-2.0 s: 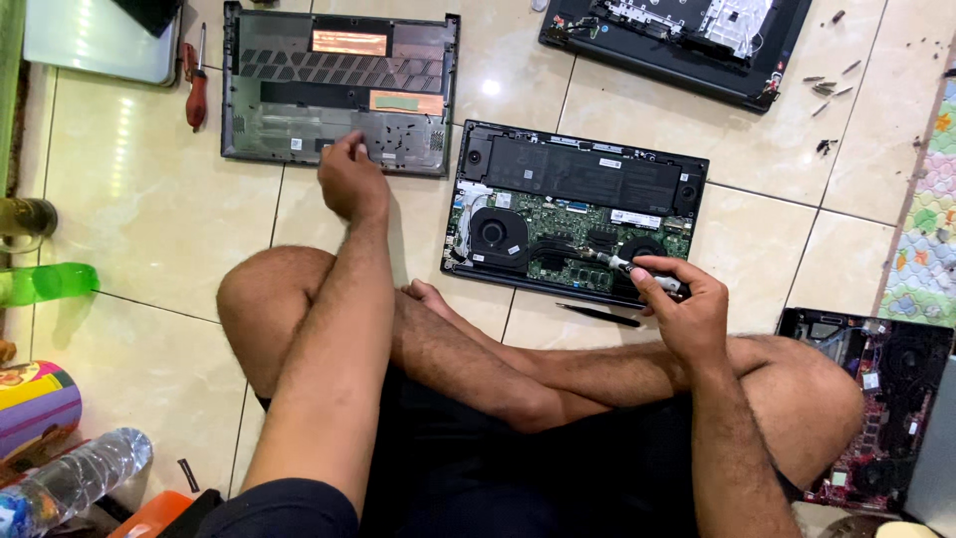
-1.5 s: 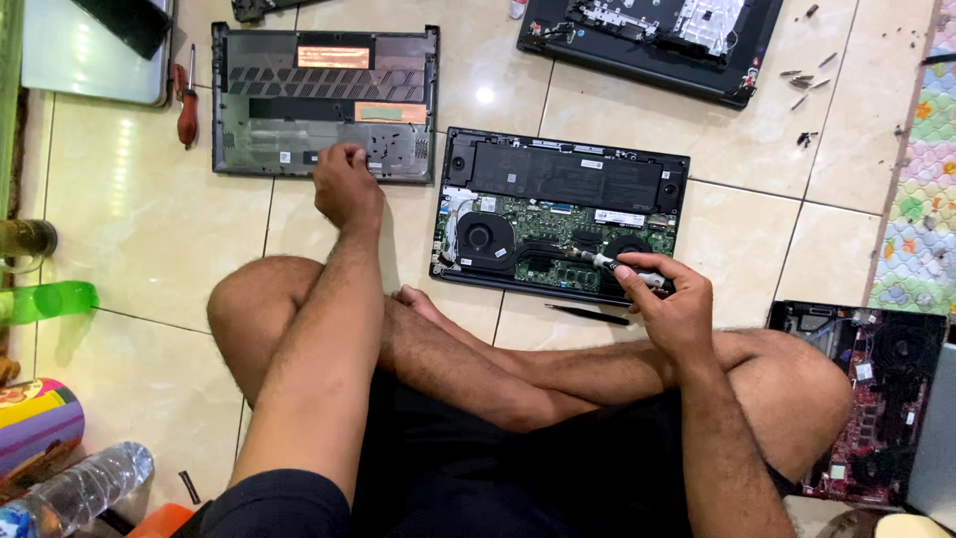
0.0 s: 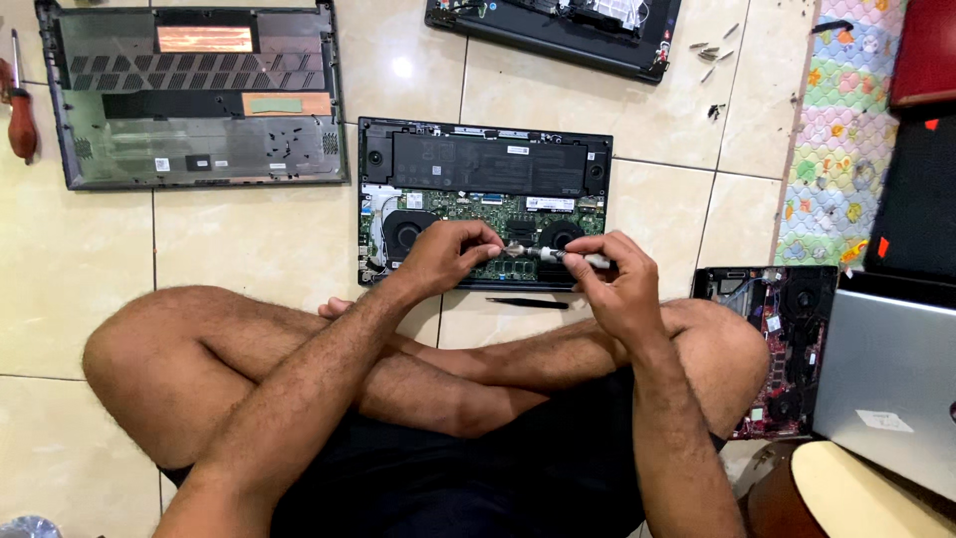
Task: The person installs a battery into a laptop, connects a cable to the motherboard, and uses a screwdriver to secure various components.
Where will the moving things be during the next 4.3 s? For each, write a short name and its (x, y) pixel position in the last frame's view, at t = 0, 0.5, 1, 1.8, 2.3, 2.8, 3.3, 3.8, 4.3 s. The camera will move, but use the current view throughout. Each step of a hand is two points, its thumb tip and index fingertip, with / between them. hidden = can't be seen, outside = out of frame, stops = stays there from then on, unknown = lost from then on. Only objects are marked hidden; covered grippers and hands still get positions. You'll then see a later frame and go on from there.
black and silver precision screwdriver: (559, 257) (636, 204) (627, 199) (618, 185) (615, 183) (618, 183) (613, 190) (611, 188) (607, 184)
left hand: (498, 251)/(500, 247) (491, 225)/(489, 185) (489, 224)/(487, 189) (487, 218)/(484, 191) (488, 222)/(486, 194) (488, 220)/(486, 192) (486, 220)/(487, 192) (485, 218)/(487, 192) (457, 174)/(465, 156)
right hand: (567, 258)/(567, 244) (636, 197)/(645, 198) (627, 191)/(635, 193) (610, 185)/(612, 163) (608, 190)/(604, 154) (618, 189)/(611, 152) (614, 180)/(618, 164) (616, 177)/(626, 177) (609, 172)/(624, 166)

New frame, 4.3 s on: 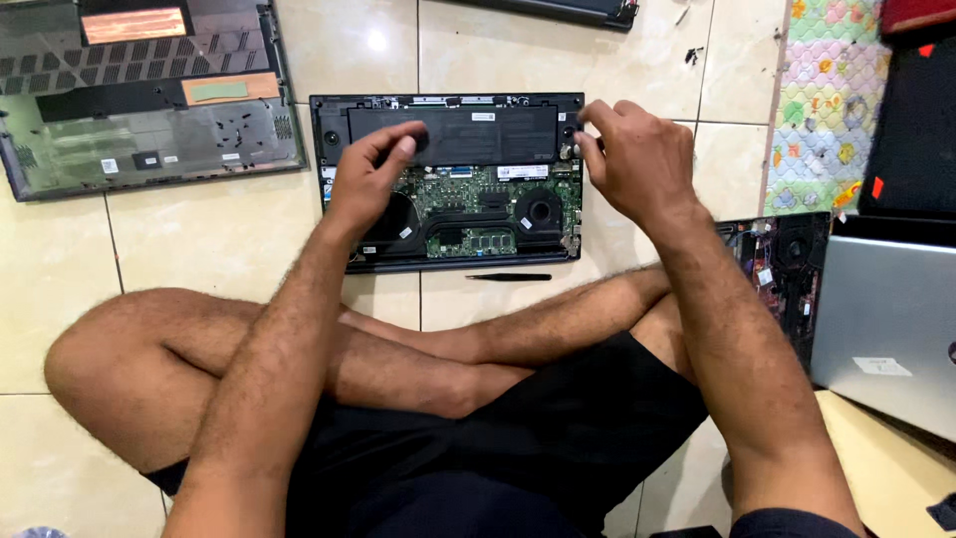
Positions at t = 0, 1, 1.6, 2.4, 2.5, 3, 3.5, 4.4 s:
black and silver precision screwdriver: (577, 145) (585, 150) (595, 155) (592, 154) (568, 150) (382, 154) (376, 134) (344, 156)
left hand: (416, 148)/(424, 127) (322, 97)/(365, 96) (188, 72)/(194, 78) (198, 116)/(207, 129) (218, 102)/(239, 132) (317, 165)/(321, 160) (299, 141)/(311, 146) (295, 163)/(331, 145)
right hand: (576, 131)/(592, 123) (577, 147)/(570, 118) (584, 161)/(595, 146) (597, 165)/(593, 149) (567, 162)/(576, 143) (394, 153)/(392, 142) (385, 135)/(385, 125) (340, 150)/(354, 147)

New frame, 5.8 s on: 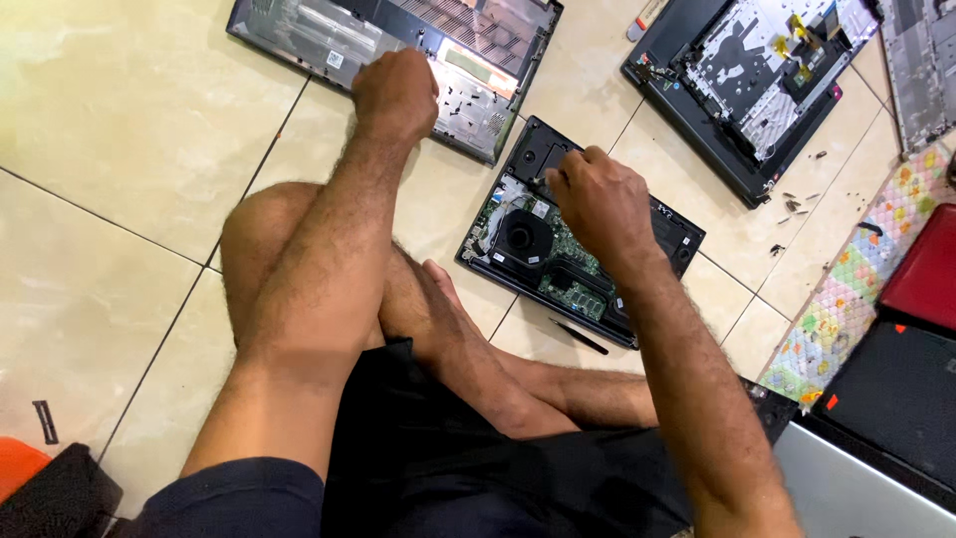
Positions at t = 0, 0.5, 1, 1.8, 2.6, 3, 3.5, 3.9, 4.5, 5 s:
black and silver precision screwdriver: (548, 184) (544, 180) (551, 178) (562, 175) (546, 181) (546, 178) (576, 207) (598, 229) (632, 261) (625, 263)
left hand: (427, 109)/(434, 103) (444, 109)/(439, 103) (459, 115)/(449, 86) (514, 93)/(506, 105) (533, 115)/(521, 131) (542, 143)/(528, 144) (536, 144)/(530, 147) (541, 135)/(524, 151) (575, 230)/(577, 226) (567, 235)/(560, 230)
right hand: (553, 168)/(567, 176) (553, 163)/(567, 171) (546, 163)/(564, 172) (553, 188)/(549, 129) (546, 165)/(566, 156) (557, 176)/(559, 130) (560, 171)/(559, 140) (556, 176)/(553, 142) (630, 266)/(639, 256) (630, 264)/(631, 255)

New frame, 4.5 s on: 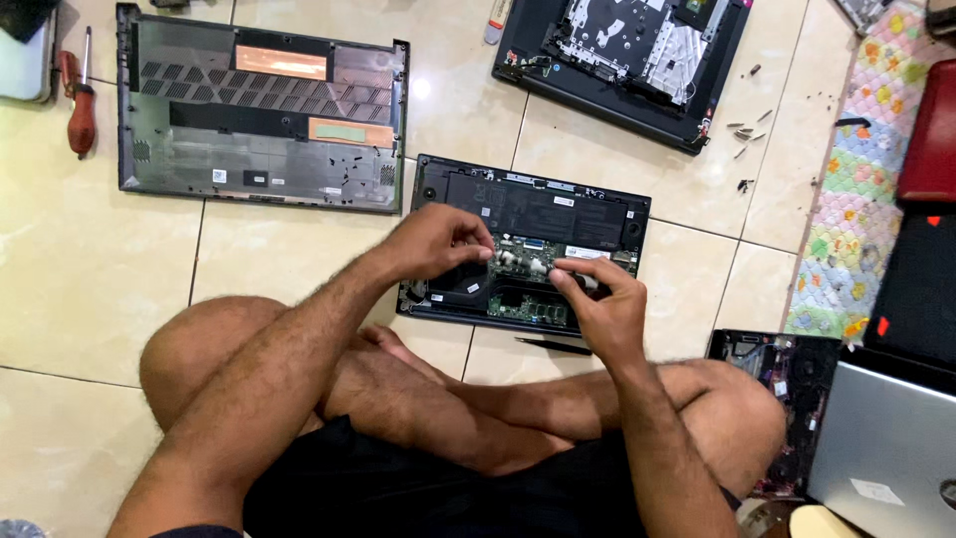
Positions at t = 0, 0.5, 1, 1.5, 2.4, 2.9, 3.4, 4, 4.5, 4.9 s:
black and silver precision screwdriver: (550, 267) (550, 269) (602, 253) (655, 217) (665, 188) (647, 189) (639, 189) (620, 183) (617, 189) (626, 186)
left hand: (485, 255)/(488, 249) (484, 260)/(479, 257) (522, 251)/(518, 248) (593, 222)/(588, 219) (581, 232)/(579, 207) (565, 240)/(575, 209) (567, 240)/(574, 211) (561, 247)/(574, 212) (444, 233)/(451, 205) (331, 174)/(337, 167)
right hand: (550, 273)/(555, 260) (555, 268)/(554, 258) (598, 255)/(613, 249) (653, 218)/(675, 222) (662, 189)/(680, 191) (644, 191)/(659, 192) (639, 191)/(652, 191) (620, 182)/(625, 173) (613, 175)/(622, 175) (620, 192)/(615, 146)

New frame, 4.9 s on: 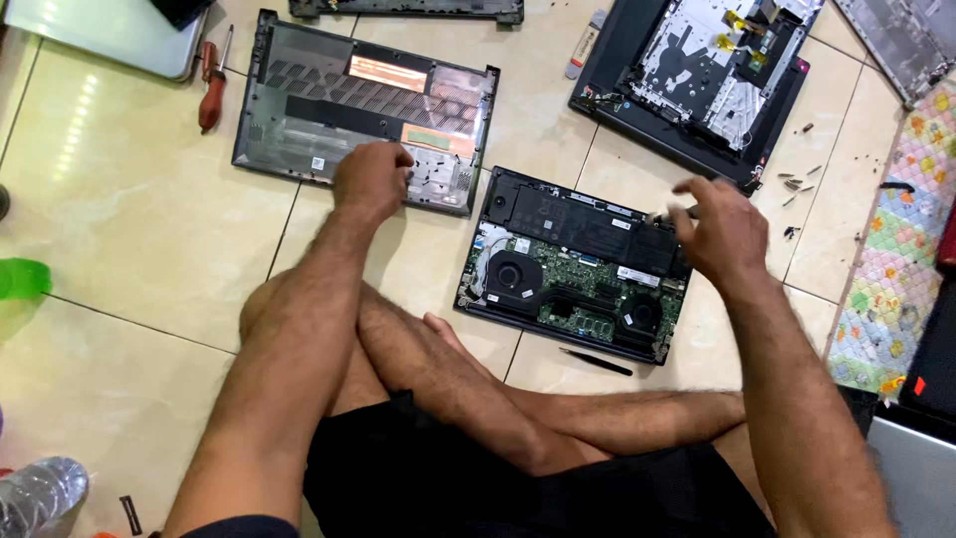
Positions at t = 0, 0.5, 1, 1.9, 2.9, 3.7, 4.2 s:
black and silver precision screwdriver: (680, 214) (682, 212) (674, 216) (670, 218) (671, 219) (637, 203) (622, 203)
left hand: (406, 173)/(412, 168) (423, 171)/(419, 164) (411, 149)/(407, 153) (533, 181)/(537, 186) (550, 193)/(550, 198) (559, 197)/(557, 194) (560, 200)/(563, 199)
right hand: (673, 218)/(673, 176) (667, 210)/(674, 168) (674, 200)/(685, 192) (675, 210)/(674, 192) (667, 208)/(677, 207) (638, 198)/(640, 197) (623, 190)/(630, 192)

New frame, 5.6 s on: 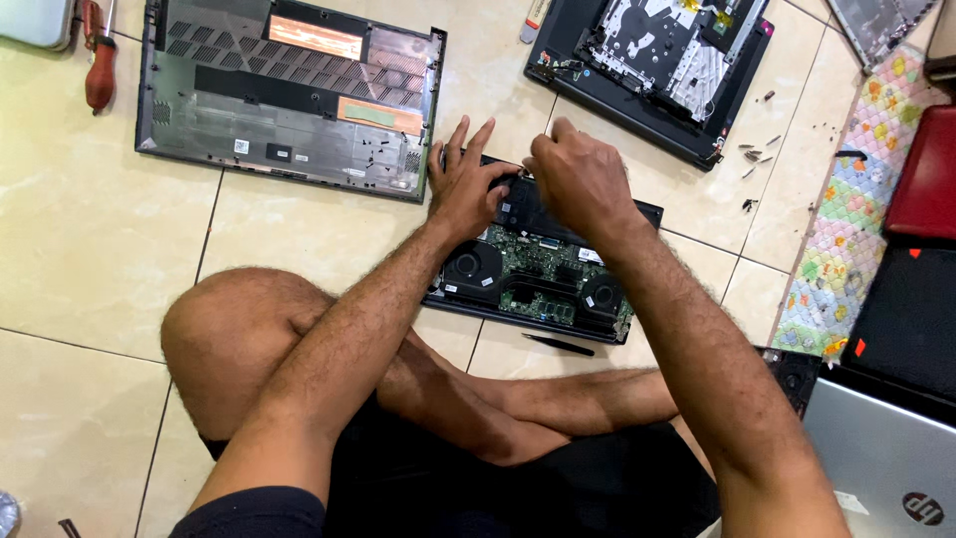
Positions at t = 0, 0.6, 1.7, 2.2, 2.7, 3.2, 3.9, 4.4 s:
left hand: (507, 190)/(517, 173) (508, 194)/(513, 174) (349, 132)/(351, 124) (367, 144)/(365, 140) (489, 192)/(490, 199) (510, 211)/(495, 219) (513, 202)/(501, 212) (508, 226)/(495, 228)
right hand: (532, 164)/(535, 162) (536, 158)/(541, 159) (538, 164)/(529, 145) (537, 166)/(536, 146) (530, 158)/(535, 152) (538, 165)/(540, 142) (541, 157)/(544, 138) (538, 177)/(539, 152)

